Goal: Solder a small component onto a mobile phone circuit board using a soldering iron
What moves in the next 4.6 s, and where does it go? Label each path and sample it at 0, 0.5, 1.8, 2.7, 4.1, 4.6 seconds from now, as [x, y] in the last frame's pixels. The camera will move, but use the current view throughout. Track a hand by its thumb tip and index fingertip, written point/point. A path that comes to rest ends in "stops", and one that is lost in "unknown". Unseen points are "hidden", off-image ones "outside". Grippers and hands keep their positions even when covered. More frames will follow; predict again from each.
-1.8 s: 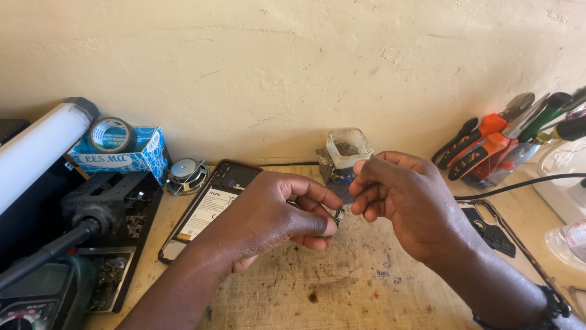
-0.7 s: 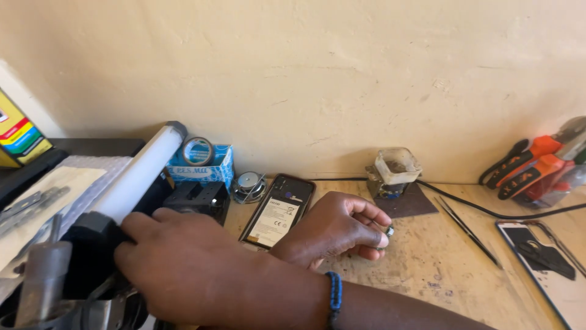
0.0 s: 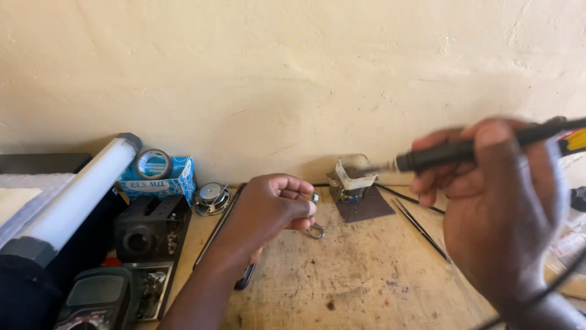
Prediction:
black corded soldering iron: [449, 153] [402, 198] [398, 197] [403, 206] [403, 212] [409, 211]
small green circuit board: [315, 198] [323, 219] [326, 229] stops
left hand: [313, 207]/[315, 194] [320, 224]/[323, 214] [322, 239]/[325, 223] [325, 237]/[326, 225] stops
right hand: [485, 130]/[464, 156] [402, 188]/[410, 191] [402, 188]/[413, 186] [405, 208]/[419, 196] [396, 217]/[412, 206] [401, 214]/[421, 203]

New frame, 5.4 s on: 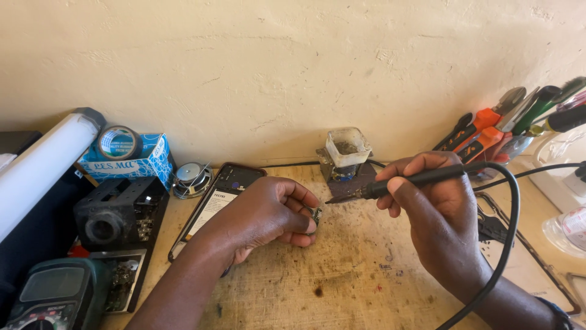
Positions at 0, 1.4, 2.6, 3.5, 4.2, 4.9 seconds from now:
black corded soldering iron: [401, 183] [398, 184] [401, 210] [399, 220] [393, 231] [395, 238]
right hand: [397, 183]/[413, 174] [392, 183]/[411, 176] [392, 215]/[411, 199] [388, 227]/[404, 212] [378, 238]/[392, 226] [382, 245]/[395, 232]

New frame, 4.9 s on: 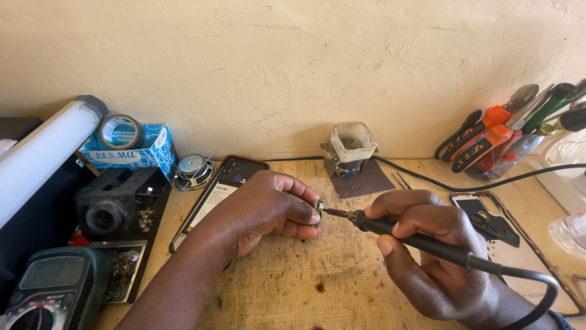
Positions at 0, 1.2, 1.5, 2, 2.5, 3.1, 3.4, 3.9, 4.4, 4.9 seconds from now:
black corded soldering iron: [403, 235] [421, 211] [422, 205] [413, 195] [410, 205] [410, 181] [409, 182] [410, 182] [407, 182] [399, 200]
small green circuit board: [320, 209] [321, 207] [320, 209] [318, 235] [318, 235] [318, 231] [318, 230] [320, 230] [318, 229] [317, 226]
left hand: [317, 215]/[316, 203] [321, 213]/[324, 199] [320, 213]/[319, 197] [311, 219]/[315, 225] [315, 222]/[315, 225] [307, 218]/[312, 221] [307, 218]/[308, 218] [309, 221]/[306, 226] [309, 226]/[307, 228] [310, 220]/[305, 221]
right hand: [389, 241]/[403, 229] [405, 212]/[427, 202] [406, 205]/[428, 196] [397, 200]/[412, 189] [396, 208]/[413, 199] [397, 180]/[418, 174] [399, 179]/[416, 174] [401, 180]/[419, 173] [398, 179]/[414, 176] [396, 193]/[412, 191]

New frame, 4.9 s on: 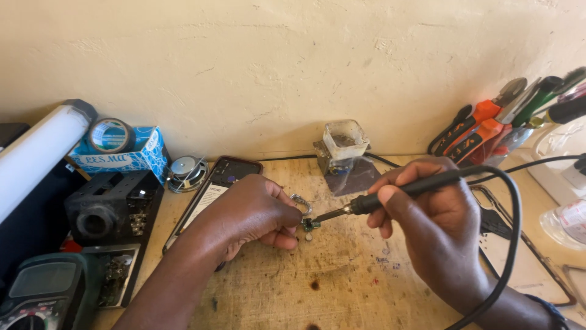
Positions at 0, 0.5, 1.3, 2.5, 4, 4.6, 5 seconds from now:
black corded soldering iron: [389, 196] [385, 205] [380, 207] [379, 221] [394, 192] [390, 200] [384, 207]
left hand: [302, 218]/[297, 220] [301, 218]/[292, 216] [302, 220]/[293, 216] [303, 219]/[294, 218] [300, 223]/[292, 217] [304, 220]/[294, 217] [292, 231]/[297, 224]
right hand: [386, 189]/[402, 187] [372, 205]/[391, 197] [367, 210]/[387, 201] [364, 226]/[382, 213] [377, 192]/[397, 184] [375, 202]/[396, 193] [370, 211]/[387, 199]

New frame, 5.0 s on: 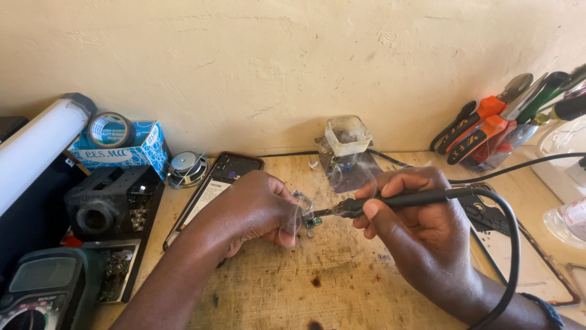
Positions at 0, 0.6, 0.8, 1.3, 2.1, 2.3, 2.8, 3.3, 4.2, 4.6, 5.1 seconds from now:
black corded soldering iron: [388, 204] [385, 209] [385, 209] [387, 206] [386, 207] [406, 192] [415, 186] [413, 191] [425, 180] stops
small green circuit board: [312, 221] [312, 222] [311, 222] [312, 221] [312, 221] [314, 221] [323, 226] [323, 228] [326, 226] [334, 231] [333, 228]
left hand: [295, 228]/[299, 221] [306, 217]/[297, 220] [305, 218]/[297, 222] [303, 217]/[297, 218] [302, 215]/[296, 214] [300, 216]/[300, 217] [307, 220]/[311, 221] [308, 219]/[312, 222] [338, 247]/[309, 233] [315, 236]/[316, 235] [344, 248]/[321, 224]
right hand: [374, 207]/[391, 195] [371, 214]/[389, 200] [372, 213]/[390, 201] [373, 210]/[391, 197] [371, 212]/[390, 199] [395, 193]/[416, 184] [402, 185]/[428, 177] [398, 189]/[425, 183] [406, 177]/[431, 169] stops

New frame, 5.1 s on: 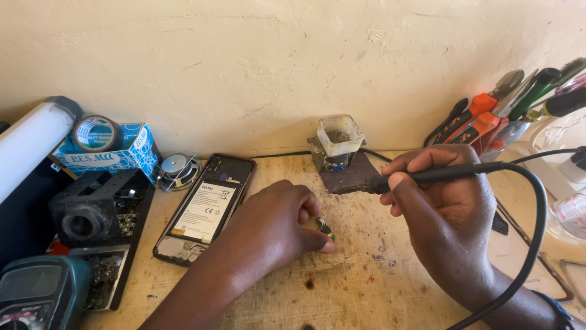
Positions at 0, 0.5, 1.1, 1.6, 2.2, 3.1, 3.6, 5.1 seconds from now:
black corded soldering iron: [412, 180] [415, 177] [414, 178] [413, 179] [412, 178] [416, 182] [407, 194] [398, 210]
small green circuit board: [325, 228] [339, 230] [334, 222] [340, 240] [339, 246] [309, 261] stops
left hand: [336, 249]/[313, 224] [339, 239]/[332, 231] [336, 222]/[342, 206] [339, 244]/[348, 223] [335, 250]/[348, 232] [309, 203]/[306, 198] [293, 221]/[309, 231] [301, 247]/[312, 250]
right hand: [398, 177]/[420, 169] [398, 175]/[418, 169] [398, 176]/[418, 170] [398, 178]/[419, 169] [397, 177]/[418, 170] [400, 181]/[418, 174] [392, 194]/[409, 185] [378, 215]/[395, 207]

